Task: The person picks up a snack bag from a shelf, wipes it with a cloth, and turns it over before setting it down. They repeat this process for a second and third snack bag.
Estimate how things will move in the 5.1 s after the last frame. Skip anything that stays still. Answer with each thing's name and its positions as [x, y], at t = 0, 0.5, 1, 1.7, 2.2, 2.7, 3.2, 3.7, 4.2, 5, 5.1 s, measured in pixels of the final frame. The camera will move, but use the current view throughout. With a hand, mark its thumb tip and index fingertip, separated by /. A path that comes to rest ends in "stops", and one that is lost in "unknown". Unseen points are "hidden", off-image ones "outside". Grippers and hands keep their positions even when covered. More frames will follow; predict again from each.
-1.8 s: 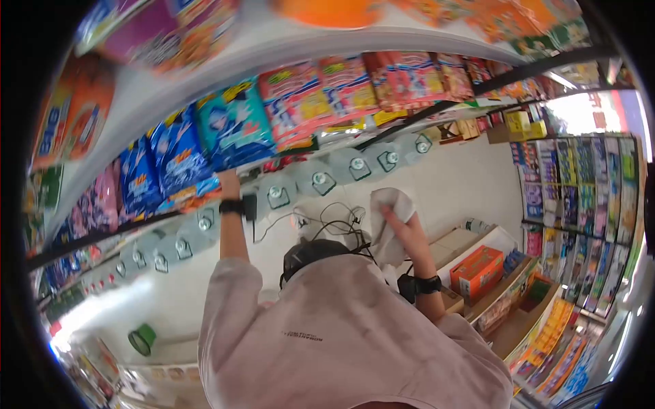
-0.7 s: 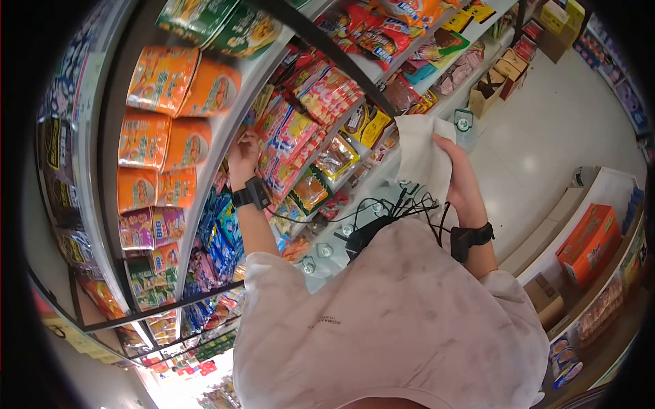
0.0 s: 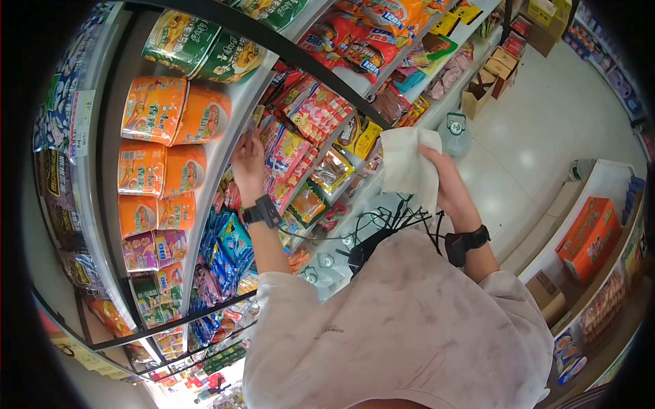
white cloth: [410, 164] [345, 223] [312, 272] [357, 302] [447, 306] [395, 334] [308, 321] [331, 285] [299, 327] [326, 317] [332, 308]
yellow cartoon pony snack bag: hidden [311, 181] [289, 240] [329, 266] [425, 267] [352, 317] [309, 300] [333, 321] [281, 293] [330, 314] [338, 317]
left hand: [237, 143]/[244, 139] [296, 221]/[295, 212] [223, 384]/[207, 386] [242, 398]/[238, 401] outside [337, 320]/[336, 290] [314, 307]/[315, 285] [334, 326]/[344, 309] [266, 298]/[284, 282] [302, 307]/[323, 278] [312, 311]/[332, 278]
right hand: [422, 147]/[408, 144] [321, 202]/[319, 186] [290, 258]/[297, 234] [331, 288]/[338, 258] [428, 292]/[426, 261] [369, 335]/[365, 313] [316, 331]/[302, 312] [335, 294]/[335, 277] [308, 340]/[293, 321] [332, 330]/[318, 310] [334, 321]/[321, 300]

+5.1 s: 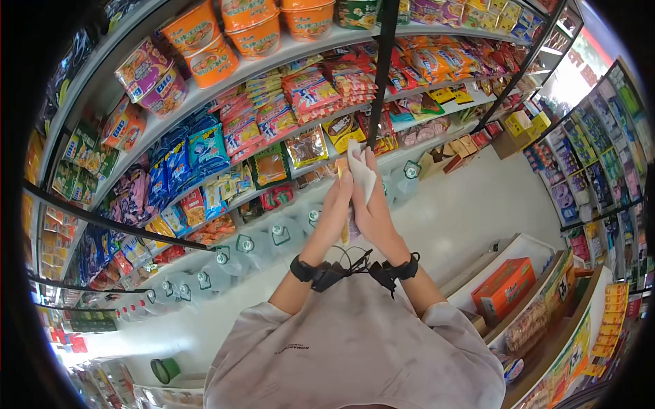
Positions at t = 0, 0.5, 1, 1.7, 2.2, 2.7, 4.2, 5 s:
white cloth: [361, 174] [389, 188] [431, 216] [352, 204] [277, 201] [247, 206] [281, 219] [297, 176]
yellow cartoon pony snack bag: [345, 202] [374, 172] [393, 182] [340, 173] [242, 217] [224, 215] [222, 195] hidden
left hand: [339, 172]/[355, 164] [363, 170]/[377, 159] [366, 157]/[377, 154] [329, 169]/[339, 167] [228, 206]/[239, 203] [216, 219]/[224, 215] [230, 198]/[232, 200] [259, 159]/[259, 159]
right hand: [354, 192]/[352, 165] [387, 217]/[385, 185] [443, 186]/[417, 188] [347, 215]/[343, 184] [260, 182]/[265, 190] [235, 212]/[241, 207] [274, 211]/[282, 209] [300, 163]/[303, 163]

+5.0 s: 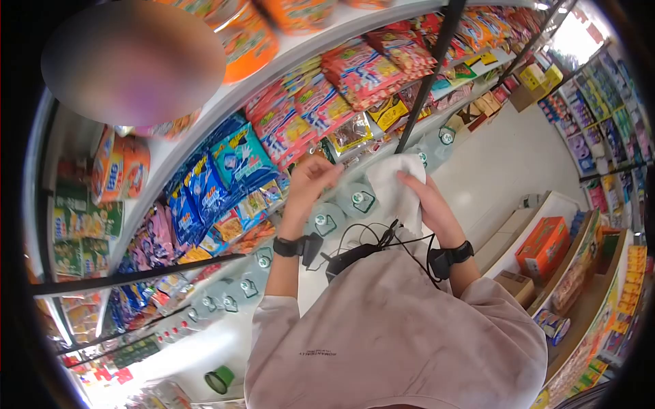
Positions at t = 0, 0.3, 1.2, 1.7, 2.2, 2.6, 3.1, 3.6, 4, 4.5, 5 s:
white cloth: [397, 187] [473, 156] [504, 127] [464, 136] [386, 167] [354, 225] [425, 252] [508, 280] [514, 299] [484, 318] [477, 301]
yellow cartoon pony snack bag: hidden hidden [328, 55] [431, 105] [339, 165] [306, 232] [347, 258] [477, 273] [490, 281] [463, 284] [466, 322]
left hand: [334, 169]/[334, 169] [330, 77]/[336, 81] [315, 50]/[317, 47] [421, 134]/[417, 149] [311, 207]/[303, 187] [288, 231]/[296, 214] [320, 259]/[329, 236] [461, 276]/[464, 252] [470, 288]/[474, 264] [443, 316]/[446, 284] [462, 307]/[470, 286]
right hand: [404, 173]/[396, 168] [485, 141]/[472, 134] [514, 117]/[500, 114] [453, 117]/[434, 113] [362, 193]/[352, 176] [332, 253]/[328, 231] [411, 260]/[400, 245] [497, 283]/[491, 262] [499, 310]/[498, 281] [478, 335]/[486, 310] [487, 304]/[484, 279]

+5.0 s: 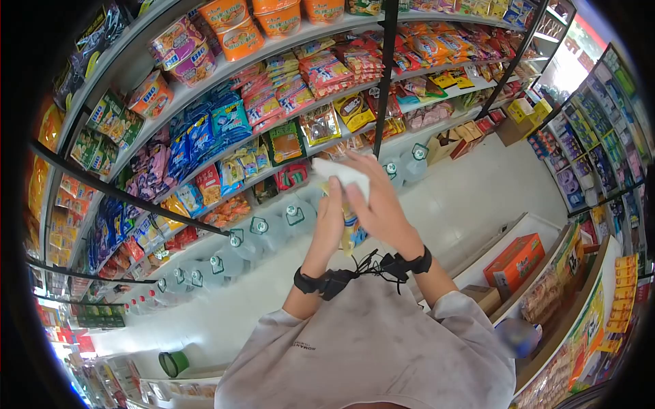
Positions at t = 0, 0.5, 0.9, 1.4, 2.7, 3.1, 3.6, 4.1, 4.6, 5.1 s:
white cloth: [346, 179] [390, 187] [332, 194] [339, 209] [336, 174] [252, 166] [268, 163] [274, 166] [290, 175] [288, 177]
yellow cartoon pony snack bag: [350, 220] [353, 176] [325, 188] [333, 172] [286, 168] [239, 167] [245, 155] [242, 167] [235, 175] [235, 175]
left hand: [329, 179]/[355, 187] [319, 174]/[309, 155] [298, 191]/[327, 172] [295, 176]/[323, 164] [288, 172]/[288, 165] [230, 160]/[254, 161] [238, 166]/[247, 165] [237, 179]/[242, 177] [233, 179]/[236, 180] [239, 184]/[244, 184]
right hand: [354, 180]/[353, 161] [360, 201]/[360, 176] [334, 228]/[317, 193] [347, 236]/[335, 202] [329, 161]/[328, 165] [251, 180]/[251, 159] [254, 156]/[260, 151] [266, 156]/[272, 158] [285, 164]/[292, 169] [284, 167]/[291, 169]

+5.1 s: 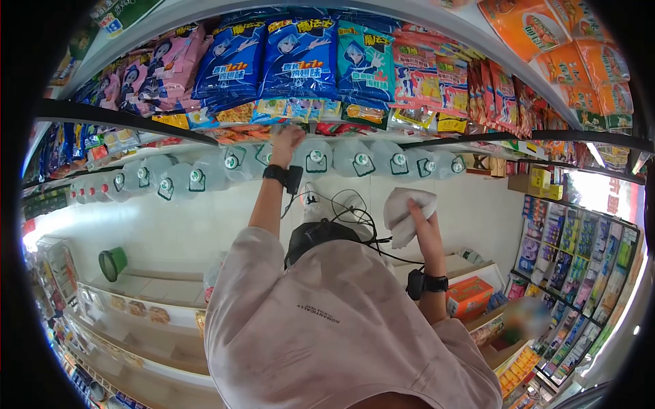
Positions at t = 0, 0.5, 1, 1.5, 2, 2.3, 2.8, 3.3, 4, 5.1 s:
white cloth: [407, 213] [441, 200] [509, 199] [530, 205] [532, 207] [527, 202] [524, 204] [473, 218] [471, 296] [496, 316]
yellow cartoon pony snack bag: hidden hidden hidden hidden hidden [526, 90] [533, 183] [447, 212] [436, 299] [497, 303]
left hand: [292, 127]/[298, 127] [420, 162]/[421, 163] [506, 100]/[504, 98] [521, 80]/[512, 56] [507, 64]/[500, 43] [526, 97]/[529, 82] [523, 209]/[535, 178] [454, 215]/[438, 186] [460, 281]/[463, 269] [511, 303]/[509, 280]
right hand: [414, 202]/[410, 197] [458, 197]/[448, 188] [521, 201]/[512, 190] [539, 206]/[532, 196] [539, 209]/[533, 200] [534, 204]/[526, 194] [525, 205]/[519, 187] [475, 229]/[466, 212] [471, 301]/[479, 283] [491, 321]/[506, 305]

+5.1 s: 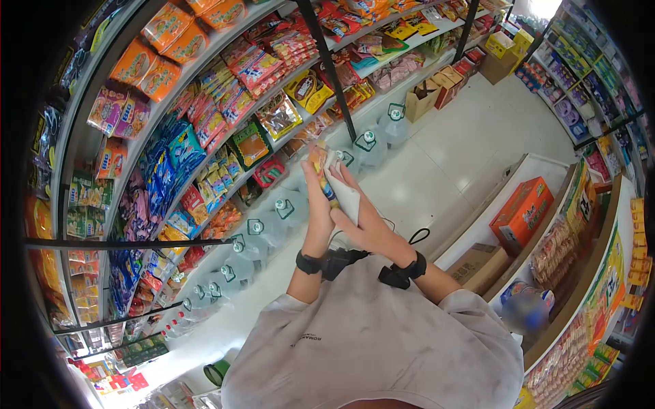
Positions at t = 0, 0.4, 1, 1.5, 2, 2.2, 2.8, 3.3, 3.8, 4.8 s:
white cloth: [345, 192] [276, 197] [245, 203] [202, 217] [249, 173] [277, 149] [297, 121] [228, 198] [218, 217] [222, 167]
yellow cartoon pony snack bag: [323, 179] [290, 200] [223, 213] [209, 209] [218, 182] [244, 159] [273, 141] [196, 233] [221, 234] [208, 172]
left hand: [307, 162]/[320, 147] [256, 181]/[284, 166] [200, 202]/[212, 192] [197, 209]/[217, 195] [199, 178]/[213, 171] [228, 153]/[239, 149] [265, 147]/[269, 141] [198, 233]/[199, 233] [217, 258]/[221, 256] [212, 259]/[213, 254]
right hand: [338, 204]/[338, 170] [274, 206]/[265, 177] [236, 216]/[237, 206] [203, 229]/[195, 208] [232, 170]/[234, 172] [260, 146]/[263, 148] [281, 119]/[281, 122] [217, 203]/[226, 201] [217, 224]/[219, 221] [214, 159]/[215, 162]

